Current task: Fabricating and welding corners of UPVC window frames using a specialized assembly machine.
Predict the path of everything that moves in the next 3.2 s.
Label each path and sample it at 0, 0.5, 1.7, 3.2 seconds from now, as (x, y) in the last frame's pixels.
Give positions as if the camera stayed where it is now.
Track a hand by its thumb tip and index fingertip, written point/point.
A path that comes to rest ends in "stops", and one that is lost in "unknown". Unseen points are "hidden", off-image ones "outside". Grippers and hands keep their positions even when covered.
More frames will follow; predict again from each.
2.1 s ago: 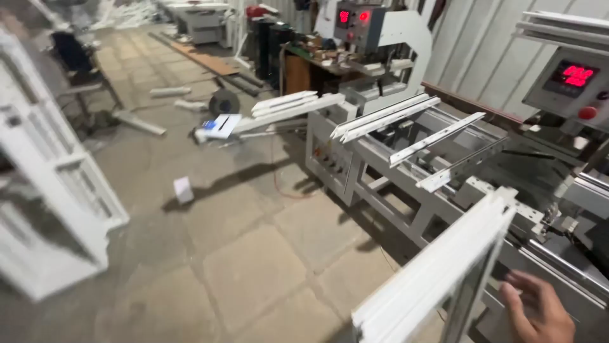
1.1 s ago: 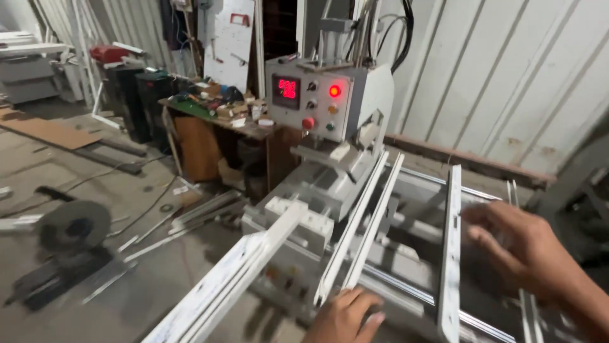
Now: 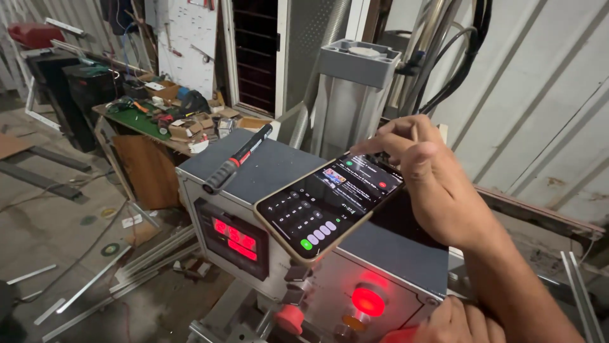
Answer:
left hand: (460, 309)/(460, 325) (460, 310)/(451, 319) (455, 314)/(447, 324) (396, 273)/(382, 269)
right hand: (429, 152)/(363, 151) (424, 146)/(369, 138) (409, 161)/(344, 155) outside

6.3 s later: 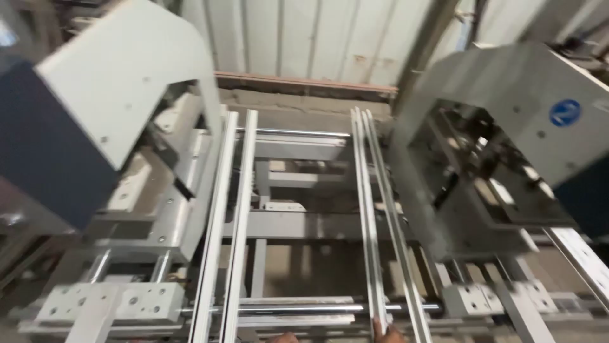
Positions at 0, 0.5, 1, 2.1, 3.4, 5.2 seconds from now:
white UPVC profile with black gasket: (215, 224) (215, 224) (215, 224) (215, 224) (243, 224) (246, 216)
white UPVC profile with black gasket: hidden hidden (276, 217) (263, 211) (261, 223) (257, 217)
white slotted UPVC profile: (367, 219) hidden hidden (367, 203) (385, 224) (328, 198)

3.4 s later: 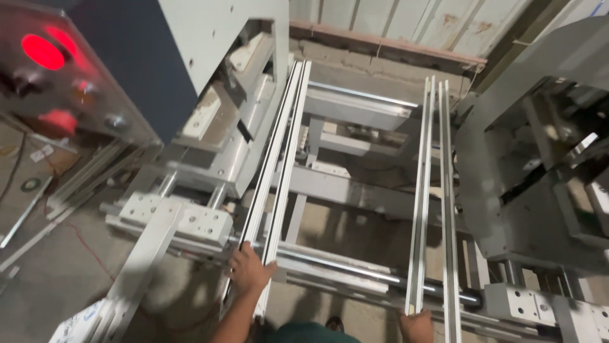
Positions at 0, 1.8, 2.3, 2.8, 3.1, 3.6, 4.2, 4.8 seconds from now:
white UPVC profile with black gasket: (265, 181) (250, 169) (259, 170) (265, 163) (271, 159) (258, 162) (256, 182) (274, 170)
white UPVC profile with black gasket: (285, 181) (256, 170) (265, 171) (271, 165) (277, 162) (264, 165) (264, 184) (283, 173)
white slotted UPVC profile: (422, 195) (389, 180) stops
right hand: (399, 310)/(424, 313) (257, 274)/(277, 240) (256, 268)/(279, 235) (264, 264)/(289, 230) (268, 262)/(293, 230) (263, 269)/(285, 242) (265, 265)/(279, 247) (275, 271)/(286, 273)

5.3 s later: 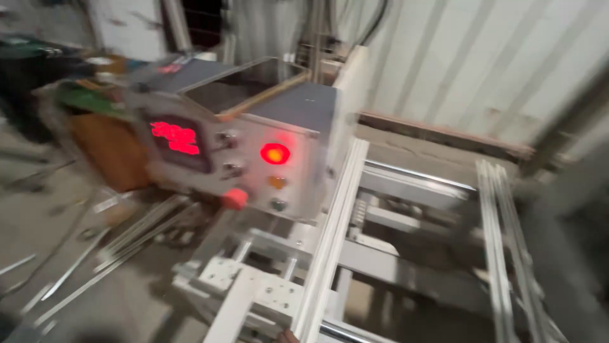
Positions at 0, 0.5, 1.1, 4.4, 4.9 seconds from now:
white UPVC profile with black gasket: (311, 203) (292, 176) stops
white UPVC profile with black gasket: (320, 208) (299, 181) stops
white UPVC channel profile: (520, 252) (520, 252) (532, 287) (452, 235) (452, 235)

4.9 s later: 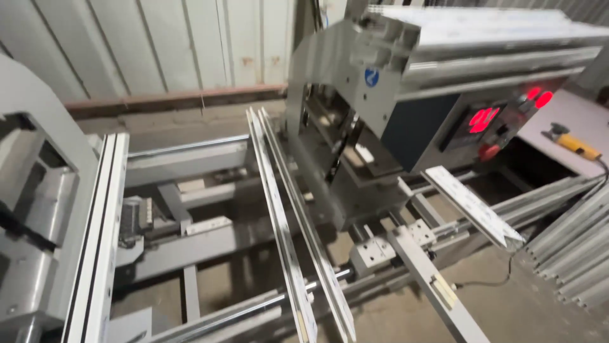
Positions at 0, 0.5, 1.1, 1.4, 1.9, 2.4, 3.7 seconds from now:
white slotted UPVC profile: (278, 224) (290, 188) (295, 182) (294, 181) (293, 185) (307, 184) (300, 177)
white UPVC channel profile: (305, 224) (305, 224) (305, 224) (305, 224) (305, 224) (305, 224) (312, 174)

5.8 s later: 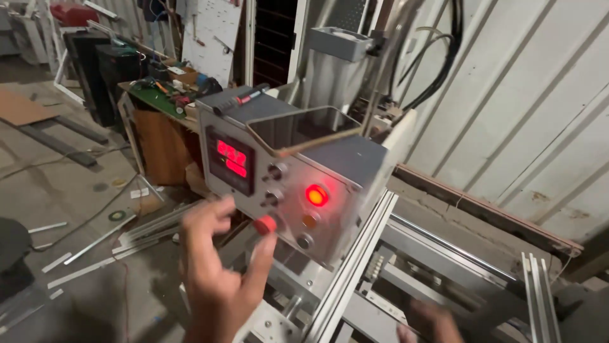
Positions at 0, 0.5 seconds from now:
left hand: (272, 241)/(232, 211) (292, 158)/(230, 108)
right hand: (403, 302)/(414, 286) (345, 140)/(357, 107)

